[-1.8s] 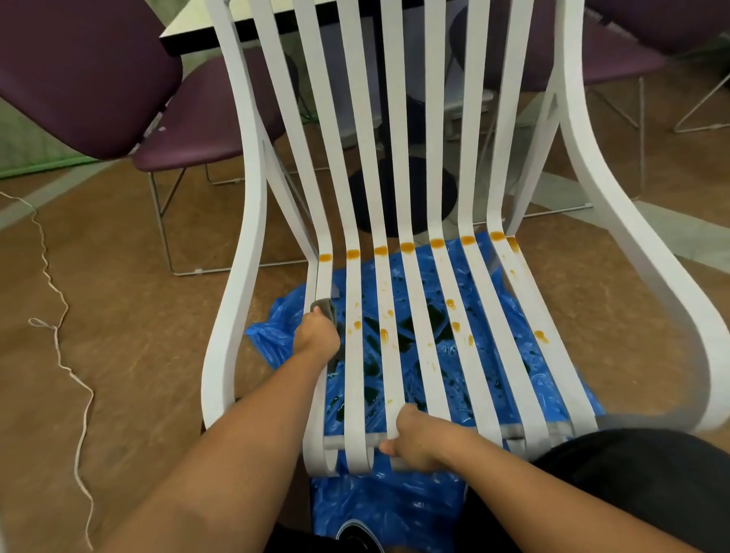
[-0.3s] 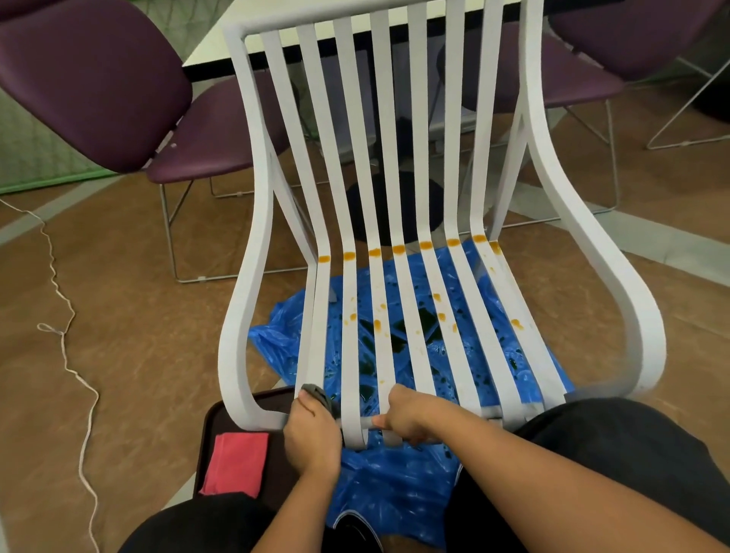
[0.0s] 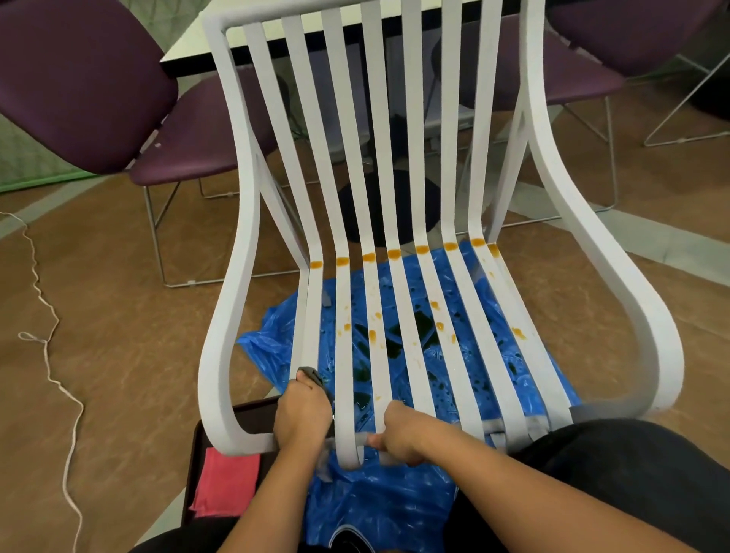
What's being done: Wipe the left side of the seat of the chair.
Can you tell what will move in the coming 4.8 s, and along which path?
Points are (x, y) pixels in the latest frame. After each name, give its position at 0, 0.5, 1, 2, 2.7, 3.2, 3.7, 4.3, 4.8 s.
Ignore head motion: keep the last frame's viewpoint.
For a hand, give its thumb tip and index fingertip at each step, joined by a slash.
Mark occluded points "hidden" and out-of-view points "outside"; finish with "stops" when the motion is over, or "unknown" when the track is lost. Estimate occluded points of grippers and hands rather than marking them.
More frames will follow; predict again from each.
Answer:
gray cleaning cloth: (313, 377) (314, 311) (319, 281) (317, 256) (315, 301) (311, 377) (312, 366) (313, 281) (316, 252)
left hand: (297, 369)/(310, 396) (311, 322)/(306, 320) (316, 294)/(309, 287) (316, 266)/(309, 257) (312, 311)/(305, 304) (301, 371)/(305, 393) (301, 360)/(309, 386) (318, 279)/(311, 288) (321, 253)/(304, 255)
right hand: (371, 445)/(391, 439) (368, 434)/(394, 407) (370, 433)/(386, 410) (371, 430)/(387, 413) (377, 439)/(387, 427) (377, 447)/(386, 435) (379, 446)/(394, 417) (377, 427)/(392, 408) (377, 419)/(395, 401)

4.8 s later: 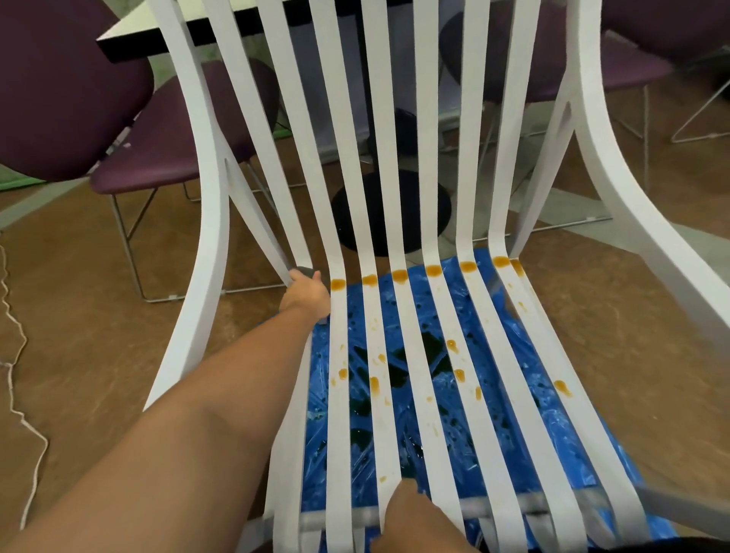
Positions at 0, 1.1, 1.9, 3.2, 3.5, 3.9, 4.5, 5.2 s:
gray cleaning cloth: (307, 274) (298, 413) (295, 550) (304, 271) (306, 273) (307, 301) (297, 404) (288, 505)
left hand: (312, 276)/(292, 277) (292, 405)/(292, 424) (266, 552)/(286, 533) (308, 271)/(298, 275) (312, 271)/(294, 277) (313, 301)/(297, 310) (305, 400)/(289, 417) (295, 542)/(270, 504)
right hand: (383, 507)/(405, 475) (371, 542)/outside (369, 543)/(400, 549) (372, 519)/(399, 490) (375, 522)/(398, 493) (371, 520)/(400, 489) (370, 538)/(395, 521) (390, 552)/(405, 529)

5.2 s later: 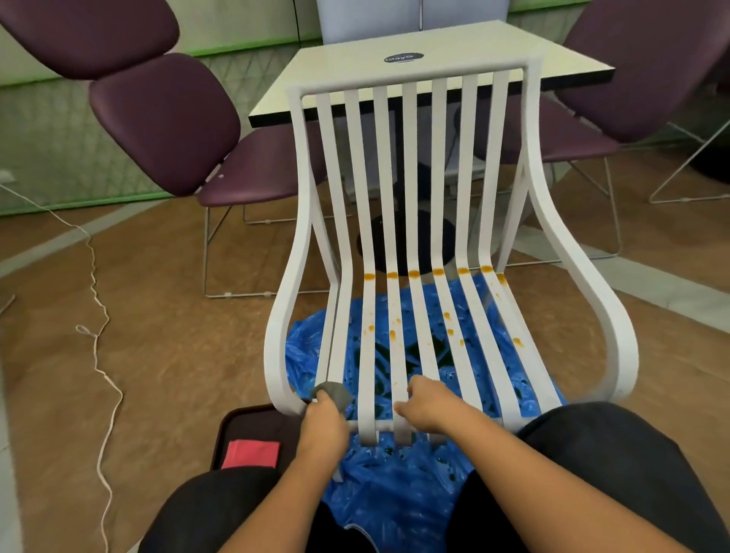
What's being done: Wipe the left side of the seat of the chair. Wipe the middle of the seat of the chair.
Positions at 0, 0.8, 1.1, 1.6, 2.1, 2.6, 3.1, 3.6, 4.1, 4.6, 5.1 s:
gray cleaning cloth: (333, 396) (374, 379) (380, 391) (383, 339) (347, 377) (355, 354) (358, 320) (361, 345) (370, 314) (367, 316) (363, 338)
left hand: (338, 415)/(321, 397) (367, 357)/(381, 356) (364, 375)/(367, 368) (340, 335)/(344, 334) (303, 287)/(283, 278) (297, 278)/(287, 287) stops
right hand: (399, 404)/(408, 398) (399, 338)/(363, 366) (388, 361)/(375, 368) (371, 344)/(364, 339) (352, 363)/(366, 354) (365, 346)/(376, 349) (355, 333)/(382, 317) (356, 350)/(355, 321) (360, 337)/(362, 310) (360, 332)/(365, 316) (363, 366)/(370, 327)

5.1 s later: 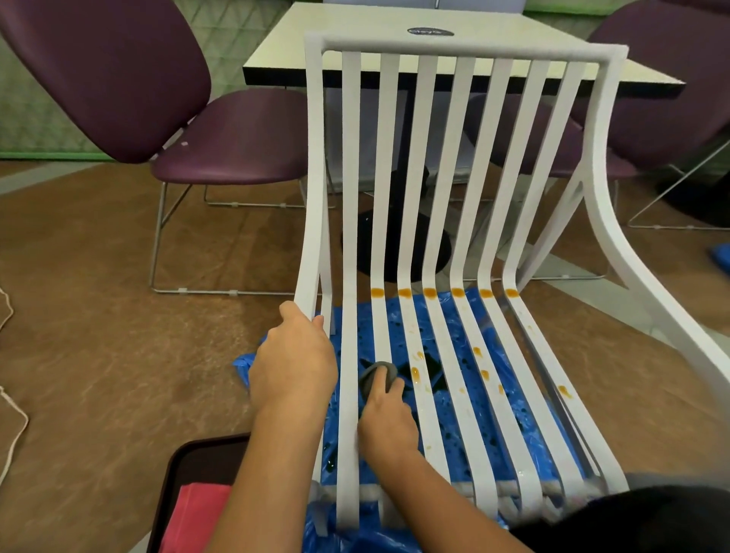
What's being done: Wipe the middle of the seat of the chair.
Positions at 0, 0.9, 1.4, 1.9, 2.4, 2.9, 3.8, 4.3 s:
gray cleaning cloth: (379, 376) (374, 315) (374, 304) (374, 302) (375, 302) (375, 299) (371, 282) (373, 279)
left hand: (315, 310)/(300, 320) (316, 307)/(302, 317) (309, 313)/(297, 260) stops
right hand: (378, 414)/(388, 363) (370, 346)/(383, 302) (373, 333)/(382, 292) (373, 329)/(381, 292) (370, 333)/(381, 292) (371, 332)/(378, 290) (370, 296)/(384, 271) (370, 301)/(373, 293)

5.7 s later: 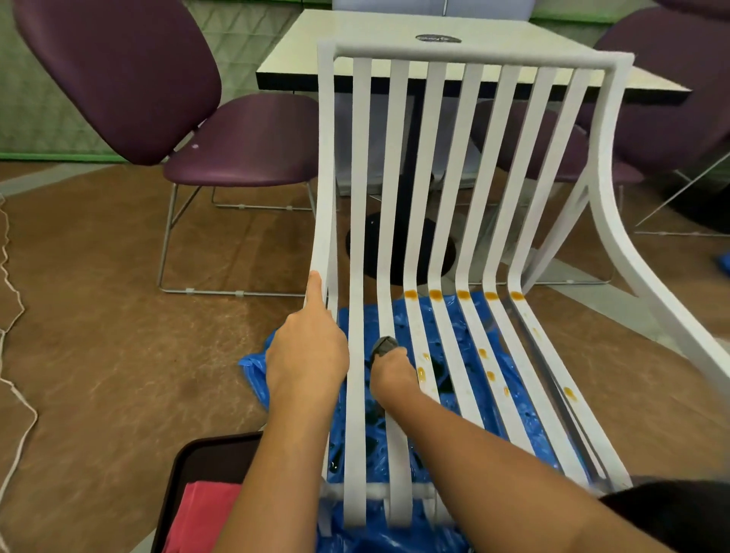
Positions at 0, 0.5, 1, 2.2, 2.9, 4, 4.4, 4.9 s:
gray cleaning cloth: hidden (387, 405) (378, 316) (380, 320) (390, 430) (391, 380) (389, 385) (392, 409)
left hand: (316, 318)/(305, 264) (313, 327)/(306, 265) (315, 322)/(305, 261) (319, 316)/(308, 262) (318, 313)/(307, 269) (319, 321)/(311, 312) (321, 315)/(307, 304) (323, 311)/(307, 302)

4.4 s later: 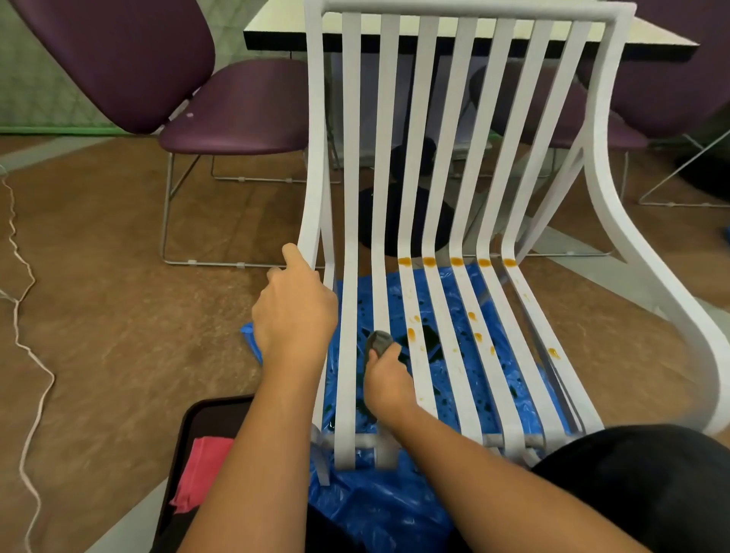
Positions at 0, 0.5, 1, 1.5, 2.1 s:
gray cleaning cloth: (380, 344) (381, 366) (344, 340) (349, 367) (345, 335)
right hand: (376, 349)/(383, 354) (391, 387)/(390, 357) (333, 384)/(333, 333) (330, 419)/(329, 390) (341, 378)/(332, 335)

